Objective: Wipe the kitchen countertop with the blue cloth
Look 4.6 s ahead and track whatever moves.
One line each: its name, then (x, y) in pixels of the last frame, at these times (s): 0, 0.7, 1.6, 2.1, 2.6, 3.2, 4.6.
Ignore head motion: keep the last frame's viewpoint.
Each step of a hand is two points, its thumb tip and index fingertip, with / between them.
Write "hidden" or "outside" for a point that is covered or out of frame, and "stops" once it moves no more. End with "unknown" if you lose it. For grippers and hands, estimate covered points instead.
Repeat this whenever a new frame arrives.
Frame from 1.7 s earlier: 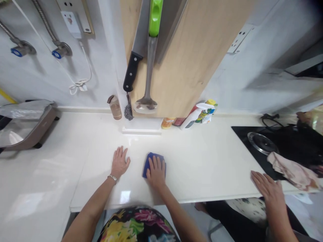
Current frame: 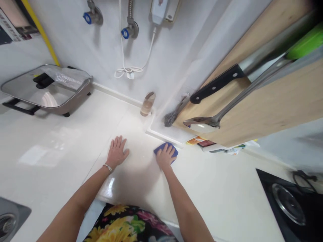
blue cloth: (166, 153) (148, 167) (137, 145) (131, 147) (129, 148) (135, 131) (107, 169)
left hand: (127, 150)/(126, 140) (127, 151)/(125, 141) (126, 149)/(125, 139) (127, 149)/(131, 141) (138, 155)/(137, 142) (141, 131)/(141, 125) (115, 173)/(121, 162)
right hand: (161, 151)/(167, 145) (144, 172)/(145, 160) (132, 145)/(138, 138) (147, 186)/(149, 177) (146, 193)/(149, 182) stops

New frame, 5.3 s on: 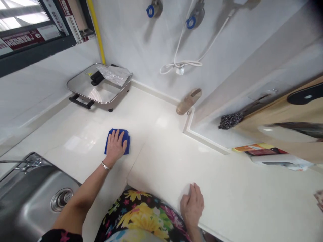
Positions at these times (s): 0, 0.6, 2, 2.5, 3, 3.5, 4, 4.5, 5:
blue cloth: (118, 142) (146, 142) (162, 121) (166, 111) (165, 112) (172, 142) (186, 171) (184, 169) (205, 197)
left hand: (126, 141)/(124, 132) (154, 144)/(154, 134) (169, 122)/(169, 115) (173, 111)/(172, 106) (172, 113)/(171, 108) (179, 145)/(181, 137) (186, 175)/(193, 167) (163, 159)/(168, 151) (164, 158)/(167, 150)

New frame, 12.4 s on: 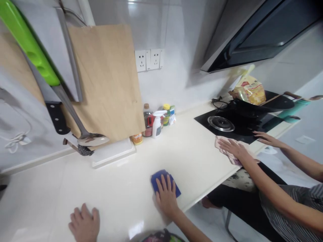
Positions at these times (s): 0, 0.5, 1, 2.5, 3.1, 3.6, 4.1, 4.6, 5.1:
blue cloth: (165, 185) (158, 167) (153, 148) (170, 193) (200, 178) (174, 150) (153, 147) (151, 144) (143, 164)
right hand: (157, 193)/(156, 178) (149, 171)/(151, 161) (146, 151)/(147, 144) (165, 203)/(161, 188) (193, 178)/(193, 168) (167, 151)/(171, 145) (147, 150)/(148, 144) (145, 146)/(146, 141) (135, 170)/(137, 160)

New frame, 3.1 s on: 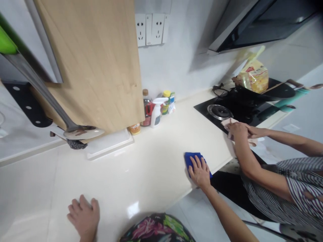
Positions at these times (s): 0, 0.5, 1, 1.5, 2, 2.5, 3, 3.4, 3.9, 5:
blue cloth: (197, 166) (173, 140) (151, 137) (148, 134) (141, 154) (149, 162) (144, 145) (143, 143) (144, 146) (181, 172)
left hand: (94, 200)/(81, 194) (93, 198)/(81, 195) (92, 199)/(81, 196) (91, 201)/(80, 198) (91, 203)/(80, 199) (90, 204)/(79, 200) (90, 203)/(80, 199) (90, 203)/(80, 199) (90, 204)/(79, 201) (93, 199)/(81, 195)
right hand: (190, 167)/(191, 157) (166, 140)/(169, 134) (145, 140)/(146, 133) (142, 136)/(143, 130) (133, 161)/(134, 151) (141, 168)/(142, 156) (137, 148)/(136, 141) (136, 147)/(135, 139) (137, 151)/(136, 143) (174, 174)/(174, 162)

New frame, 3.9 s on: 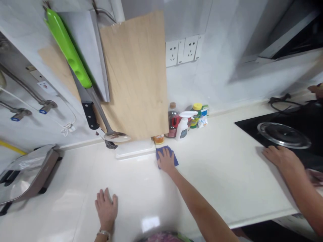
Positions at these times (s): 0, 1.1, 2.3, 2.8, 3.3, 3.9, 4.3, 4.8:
blue cloth: (167, 157) (208, 199) (197, 136) (191, 155) (180, 164) (167, 176) (172, 205) (167, 216)
right hand: (159, 160)/(159, 152) (198, 199)/(200, 184) (190, 136)/(193, 131) (182, 154)/(186, 147) unknown

